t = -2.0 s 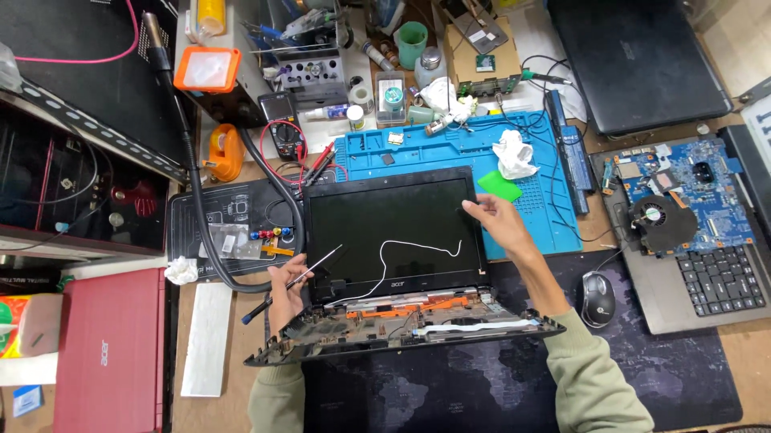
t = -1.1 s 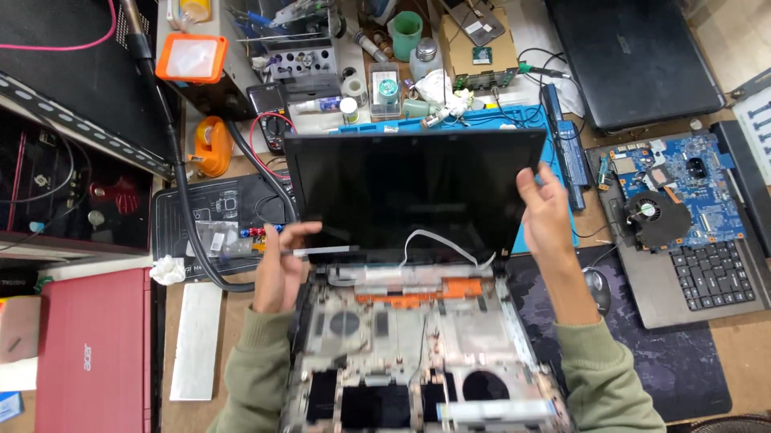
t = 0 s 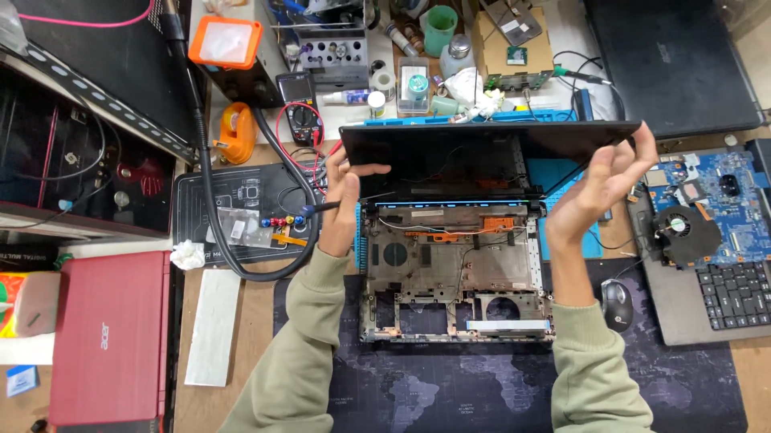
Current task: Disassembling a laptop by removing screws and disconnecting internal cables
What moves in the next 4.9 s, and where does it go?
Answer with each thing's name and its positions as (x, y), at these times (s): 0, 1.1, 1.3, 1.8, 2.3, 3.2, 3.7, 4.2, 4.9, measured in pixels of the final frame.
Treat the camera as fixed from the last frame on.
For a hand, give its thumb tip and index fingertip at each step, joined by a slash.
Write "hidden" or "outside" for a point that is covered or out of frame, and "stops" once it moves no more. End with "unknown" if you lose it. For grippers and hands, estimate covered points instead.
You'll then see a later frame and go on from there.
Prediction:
blue-handled screwdriver: (340, 203) (403, 183) (378, 190) (369, 193) (370, 192) (367, 193) (367, 193) (365, 193) (351, 194)
left hand: (351, 174)/(381, 164) (355, 185)/(338, 137) (355, 189)/(361, 162) (362, 213)/(358, 176) stops
right hand: (611, 148)/(638, 128) (421, 177)/(434, 146) (389, 184)/(398, 164) (379, 190)/(381, 172) (379, 189)/(380, 171) (371, 191)/(376, 173) (376, 186)/(379, 171) (369, 191)/(372, 176) (339, 206)/(347, 189)

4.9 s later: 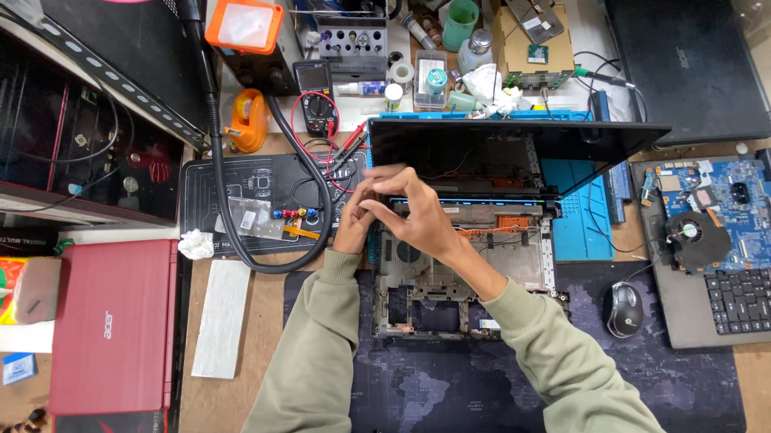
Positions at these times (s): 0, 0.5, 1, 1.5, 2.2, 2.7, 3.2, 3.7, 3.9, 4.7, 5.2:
left hand: (379, 209)/(379, 174) (369, 212)/(377, 166) (368, 199)/(353, 143) (367, 197)/(373, 165) (373, 195)/(380, 171) (374, 197)/(381, 173) (367, 201)/(381, 178) (359, 211)/(383, 178) (359, 210)/(383, 179) (360, 209)/(386, 178) (363, 204)/(384, 178)
right hand: (366, 201)/(376, 184) (387, 192)/(396, 183) (388, 185)/(388, 172) (387, 197)/(397, 188) (387, 192)/(385, 179) (384, 197)/(392, 188) (383, 198)/(391, 183) (394, 190)/(395, 178) (390, 192)/(394, 180) (393, 187)/(401, 176) (388, 192)/(397, 176)

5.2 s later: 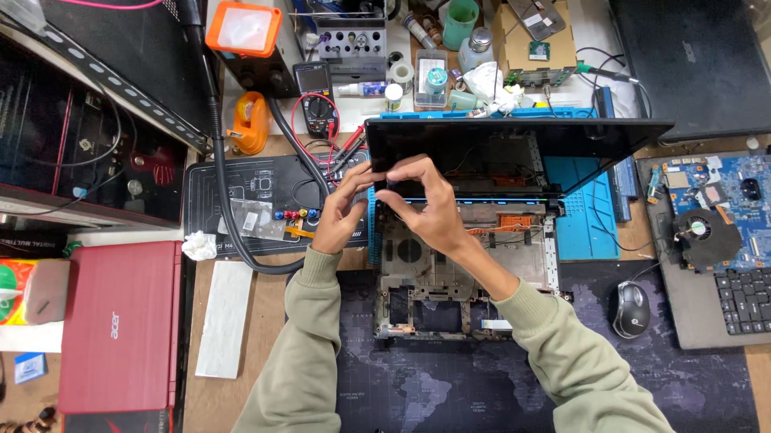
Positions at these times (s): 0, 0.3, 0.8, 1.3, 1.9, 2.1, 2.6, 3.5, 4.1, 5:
black Acer laptop with stripped base: (472, 218) (472, 218) (472, 218) (472, 218) (472, 218) (478, 211) (476, 221) (468, 274) stops
blue-handled screwdriver: (381, 188) (382, 188) (399, 186) (454, 158) (682, 164) (642, 173) (621, 167) (576, 227) stops
left hand: (363, 204)/(383, 178) (365, 202)/(384, 178) (377, 197)/(386, 178) (379, 200)/(383, 194) (378, 187)/(384, 187) (380, 187)/(384, 183) (388, 174)/(393, 172) (386, 216)/(387, 212) (390, 126)/(393, 122) (378, 221)/(380, 207)
right hand: (385, 192)/(394, 175) (389, 191)/(396, 178) (409, 176)/(417, 158) (480, 149)/(514, 133) (671, 139)/(708, 136) (624, 141)/(632, 134) (597, 145)/(600, 153) (557, 220)/(565, 217) (556, 219)/(562, 217) (559, 225)/(563, 218)

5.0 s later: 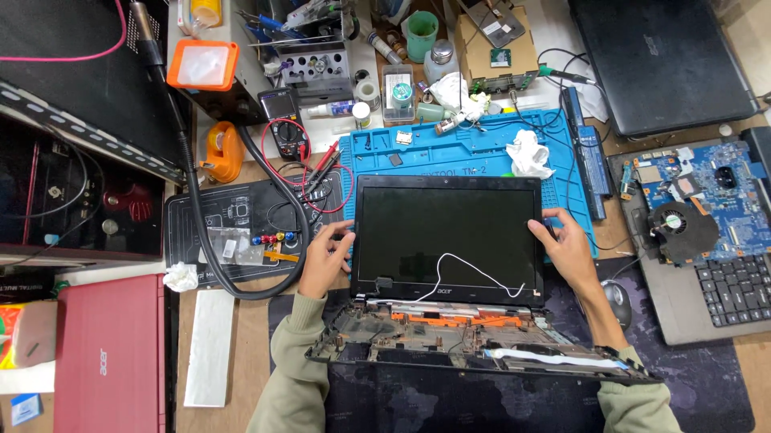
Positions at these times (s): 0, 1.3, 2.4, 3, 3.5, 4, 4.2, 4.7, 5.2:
black Acer laptop with stripped base: (452, 283) (425, 238) (423, 232) (432, 225) stops
blue-handled screwdriver: (552, 230) (573, 168) (566, 181) (551, 189) (540, 190) (536, 189) stops
left hand: (351, 236)/(354, 222) (311, 192)/(301, 174) (408, 154)/(397, 121) (462, 160)/(457, 124) stops
right hand: (533, 226)/(537, 218) (543, 158)/(548, 158) (532, 169)/(541, 158) (547, 189)/(551, 171) (545, 186)/(574, 175) (536, 187)/(562, 176) (533, 184)/(567, 176) (528, 184)/(535, 176) (528, 187)/(553, 179)

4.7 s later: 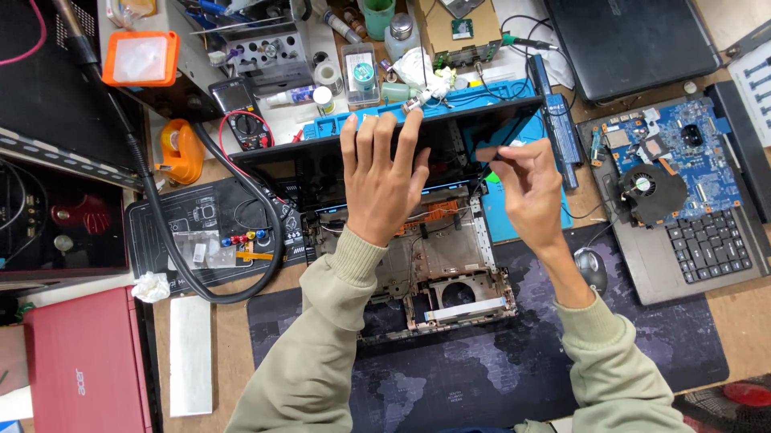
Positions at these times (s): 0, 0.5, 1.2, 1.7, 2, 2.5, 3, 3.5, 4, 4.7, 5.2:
right hand: (497, 162)/(503, 153) (496, 165)/(521, 156) (499, 169)/(527, 160) (509, 162)/(526, 157) (508, 167)/(521, 160) (507, 166)/(527, 156) (515, 166)/(522, 157) (511, 163)/(525, 153) stops

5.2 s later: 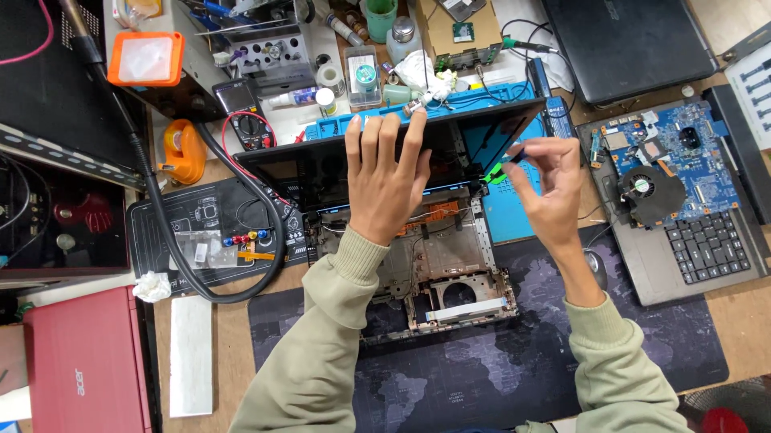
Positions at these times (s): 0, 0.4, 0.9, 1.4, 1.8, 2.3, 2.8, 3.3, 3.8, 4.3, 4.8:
black Acer laptop with stripped base: (402, 210) (402, 210) (402, 210) (402, 210) (403, 215) (399, 218) (397, 222) (400, 226) (403, 237) (398, 246) (402, 248)
blue-handled screwdriver: (506, 166) (503, 166) (528, 156) (549, 141) (560, 156) (554, 161) (558, 145) (558, 162) (559, 184) (564, 194) (565, 191)
left hand: (426, 147)/(422, 110) (425, 148)/(421, 110) (429, 161)/(436, 115) (439, 172)/(429, 154) (436, 165)/(426, 165) (437, 167)/(423, 168) (437, 173)/(423, 174) (437, 187)/(423, 189) (440, 206)/(438, 201) (295, 227)/(308, 225) (309, 138)/(302, 141)
right hand: (508, 162)/(529, 149) (514, 163)/(525, 147) (543, 148)/(569, 131) (592, 133)/(627, 132) (603, 126)/(630, 112) (529, 130)/(553, 93) (535, 123)/(542, 102) (548, 146)/(555, 132) (547, 159)/(553, 149) (550, 178)/(559, 171) (551, 181)/(561, 174)

